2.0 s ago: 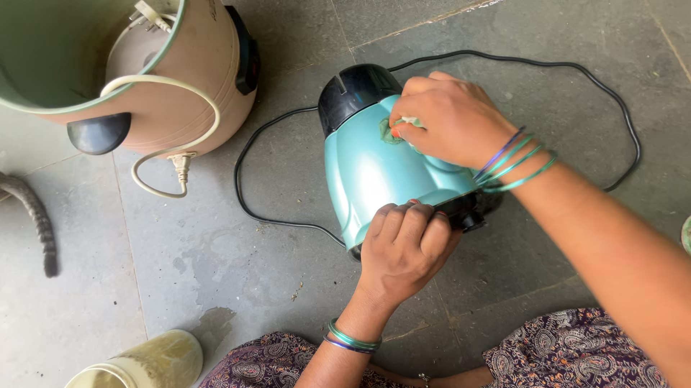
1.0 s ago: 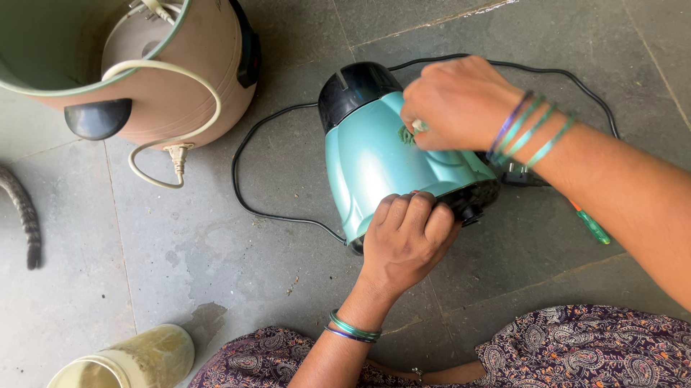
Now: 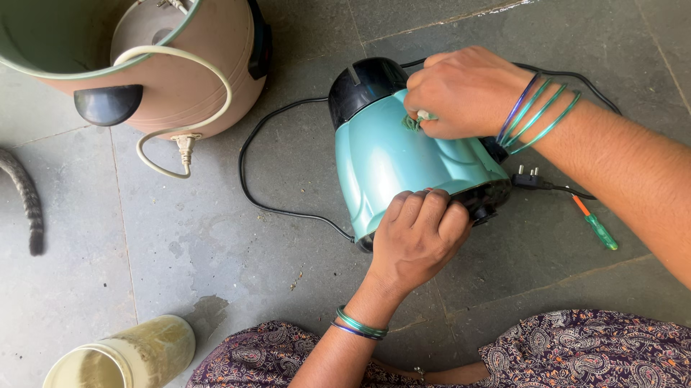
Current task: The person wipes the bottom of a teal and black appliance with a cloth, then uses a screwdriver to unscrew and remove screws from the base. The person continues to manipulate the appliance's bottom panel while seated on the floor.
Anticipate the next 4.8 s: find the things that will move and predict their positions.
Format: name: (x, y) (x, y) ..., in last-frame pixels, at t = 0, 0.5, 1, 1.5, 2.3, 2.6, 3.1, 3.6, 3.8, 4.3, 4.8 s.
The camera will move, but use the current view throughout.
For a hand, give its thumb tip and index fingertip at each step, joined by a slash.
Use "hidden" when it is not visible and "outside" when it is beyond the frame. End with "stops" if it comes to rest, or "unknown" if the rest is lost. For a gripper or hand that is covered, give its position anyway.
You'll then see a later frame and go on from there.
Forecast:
teal and black mixer base: (408, 153) (405, 153) (408, 152) (418, 140) (411, 150) (415, 147) (427, 150) (434, 139) (439, 140) stops
green cloth: (418, 119) (440, 172) (399, 124) (492, 175) (482, 181) (420, 202) (486, 218) (515, 203) (509, 203) (506, 197) (492, 230)
left hand: (461, 213)/(451, 216) (463, 214)/(451, 215) (468, 226)/(453, 209) (426, 209)/(410, 178) (354, 178)/(365, 155) (335, 175)/(357, 157) (347, 168)/(363, 156) (382, 162)/(370, 149) (422, 192)/(401, 159) (440, 208)/(427, 171) (450, 202)/(435, 170)
right hand: (429, 120)/(422, 114) (453, 183)/(445, 175) (407, 130)/(402, 124) (502, 195)/(495, 177) (463, 176)/(465, 157) (395, 240)/(392, 216) (488, 231)/(496, 213) (541, 195)/(529, 183) (533, 194)/(521, 183) (520, 191)/(516, 176) (493, 215)/(485, 212)

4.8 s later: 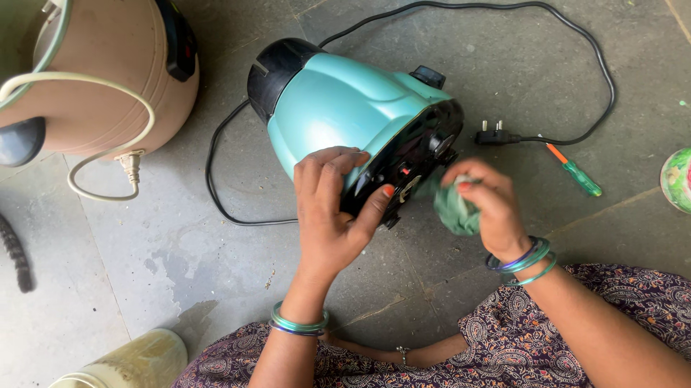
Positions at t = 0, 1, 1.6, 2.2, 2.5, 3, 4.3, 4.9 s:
teal and black mixer base: (353, 123) (353, 122) (353, 121) (353, 121) (353, 121) (349, 139) (349, 139) (355, 143)
green cloth: (457, 205) (420, 217) (408, 263) (531, 207) (570, 231) stops
orange and green screwdriver: (573, 169) (573, 169) (573, 169) (573, 169) (568, 166) (568, 230) (546, 199) (515, 222)
left hand: (387, 190)/(362, 159) (391, 193)/(363, 159) (391, 193)/(363, 159) (392, 197)/(363, 166) (395, 197)/(365, 165) (447, 267)/(442, 237) (323, 243)/(305, 210) (353, 250)/(330, 208)
right hand: (458, 187)/(450, 185) (409, 207)/(411, 199) (392, 267)/(397, 204) (515, 203)/(522, 193) (555, 189)/(581, 162) (580, 227)/(568, 213) (524, 188)/(509, 167) (500, 197)/(493, 180)

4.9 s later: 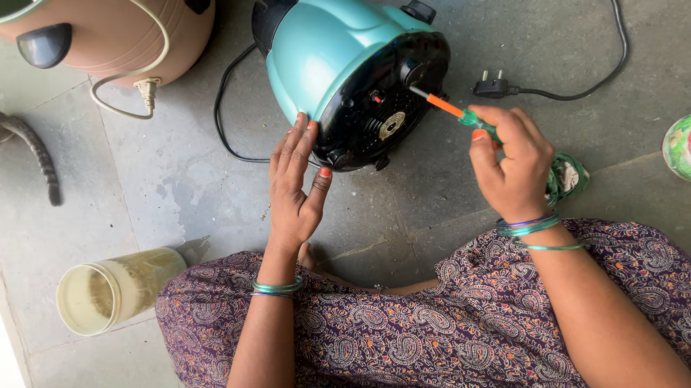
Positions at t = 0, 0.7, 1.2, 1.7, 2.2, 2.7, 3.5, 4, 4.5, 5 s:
orange and green screwdriver: (464, 115) (434, 143) (413, 162) (398, 164) (395, 162) (405, 158) (387, 167) (397, 166) (402, 158) (392, 159)
right hand: (482, 130)/(475, 111) (464, 137)/(466, 118) (457, 144)/(461, 126) (453, 145)/(451, 119) (433, 150)/(435, 126) (441, 149)/(437, 123) (436, 149)/(438, 129) (445, 145)/(445, 133) (437, 143)/(441, 126) (431, 151)/(437, 129)

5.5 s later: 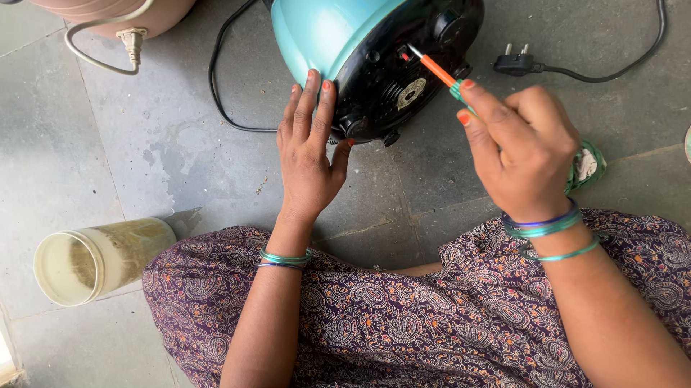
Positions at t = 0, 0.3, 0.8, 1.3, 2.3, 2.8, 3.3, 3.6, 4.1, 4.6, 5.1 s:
orange and green screwdriver: (457, 87) (457, 101) (438, 101) (437, 105) (414, 95) (425, 94) (431, 82) (414, 78) (440, 112) (418, 82) (437, 73)
right hand: (464, 115)/(468, 86) (462, 117)/(471, 98) (443, 121)/(455, 92) (441, 120)/(455, 92) (413, 106)/(425, 82) (430, 102)/(444, 87) (437, 82)/(449, 72) (416, 95)/(426, 70) (447, 133)/(454, 106) (418, 91)/(430, 71) (436, 82)/(453, 57)

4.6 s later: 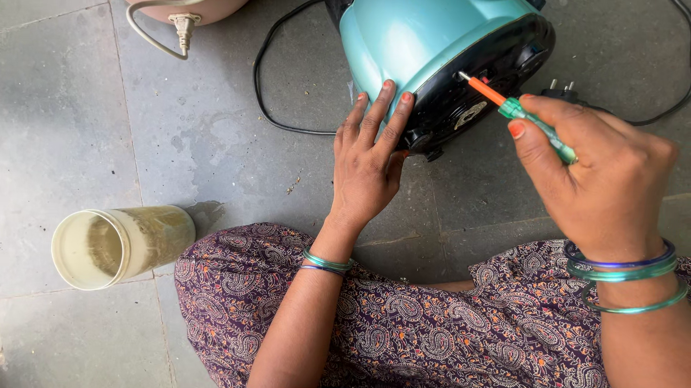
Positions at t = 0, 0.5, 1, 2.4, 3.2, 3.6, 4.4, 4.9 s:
orange and green screwdriver: (514, 111) (541, 105) (562, 93) (527, 94) (556, 128) (536, 153) (547, 115) (518, 121)
left hand: (402, 154)/(410, 100) (403, 156)/(409, 100) (404, 157)/(411, 99) (403, 155)/(411, 100) (402, 157)/(407, 98) (445, 170)/(432, 135) (351, 120)/(343, 148) (378, 132)/(360, 100)
right hand: (514, 119)/(528, 103) (542, 114)/(558, 93) (556, 100)/(559, 78) (532, 99)/(542, 79) (588, 115)/(569, 120) (580, 139)/(551, 149) (562, 131)/(566, 113) (520, 140)/(535, 117)

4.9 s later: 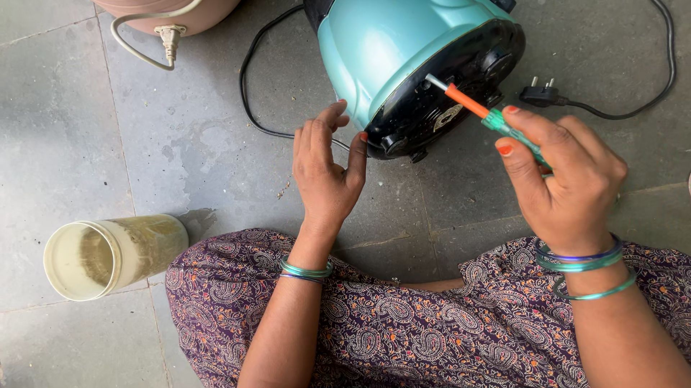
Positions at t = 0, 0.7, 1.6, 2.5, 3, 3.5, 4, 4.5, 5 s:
teal and black mixer base: (412, 57) (417, 53) (422, 51) (422, 51) (422, 51) (421, 47) (431, 43) (448, 24) (448, 19)
orange and green screwdriver: (494, 121) (531, 126) (578, 107) (553, 116) (557, 117) (542, 115) (537, 120) (555, 114) (605, 93)
left hand: (361, 134)/(341, 104) (425, 75)/(405, 85) (328, 144)/(294, 108) (320, 139)/(319, 129) (307, 135)/(310, 137) (350, 135)/(342, 129) (368, 122)/(360, 122) (426, 55)/(403, 77) (471, 67)/(423, 73)
right hand: (498, 139)/(512, 116) (548, 131)/(553, 120) (592, 105)/(598, 99) (561, 120)/(569, 103) (564, 119)/(572, 102) (549, 119)/(556, 110) (544, 123)/(550, 113) (562, 118)/(569, 102) (613, 94)/(621, 80)

